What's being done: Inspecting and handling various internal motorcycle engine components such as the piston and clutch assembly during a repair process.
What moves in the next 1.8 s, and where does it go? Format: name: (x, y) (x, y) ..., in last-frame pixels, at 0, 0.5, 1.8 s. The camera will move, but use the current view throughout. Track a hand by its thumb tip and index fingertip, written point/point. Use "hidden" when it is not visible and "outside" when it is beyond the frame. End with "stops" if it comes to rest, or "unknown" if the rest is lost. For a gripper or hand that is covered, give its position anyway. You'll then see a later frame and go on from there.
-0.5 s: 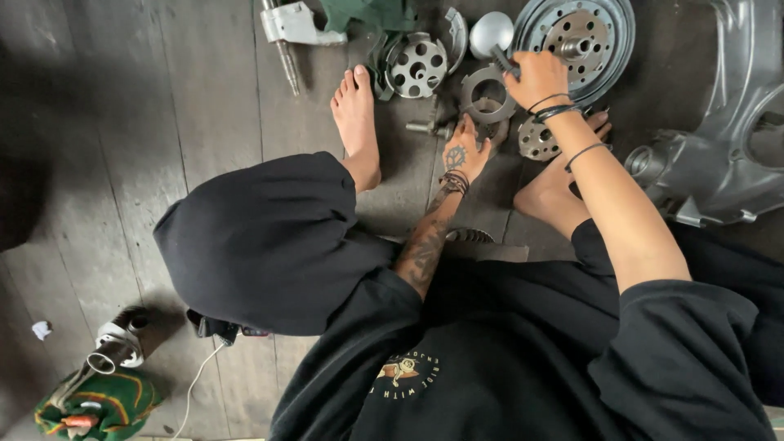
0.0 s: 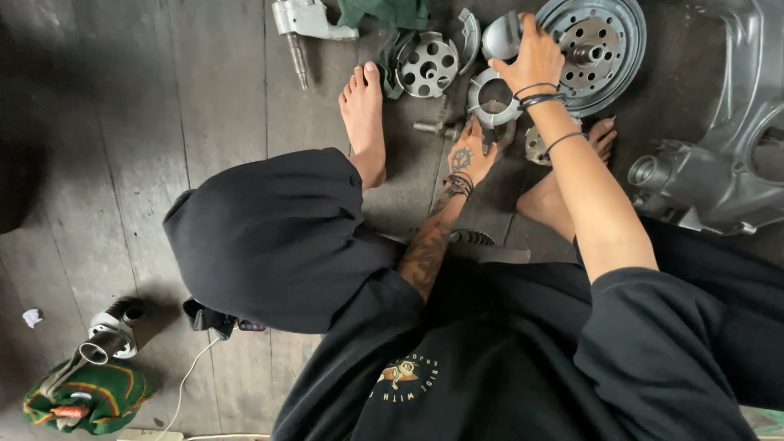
white rounded bulb-shaped object: (500, 38) (492, 91) (469, 83)
dark metal bar tool: (514, 29) (502, 66) (556, 70)
left hand: (491, 145)/(473, 114) (513, 108)/(477, 73) (501, 68)/(460, 65)
right hand: (494, 64)/(523, 16) (488, 107)/(524, 81) (592, 108)/(603, 108)

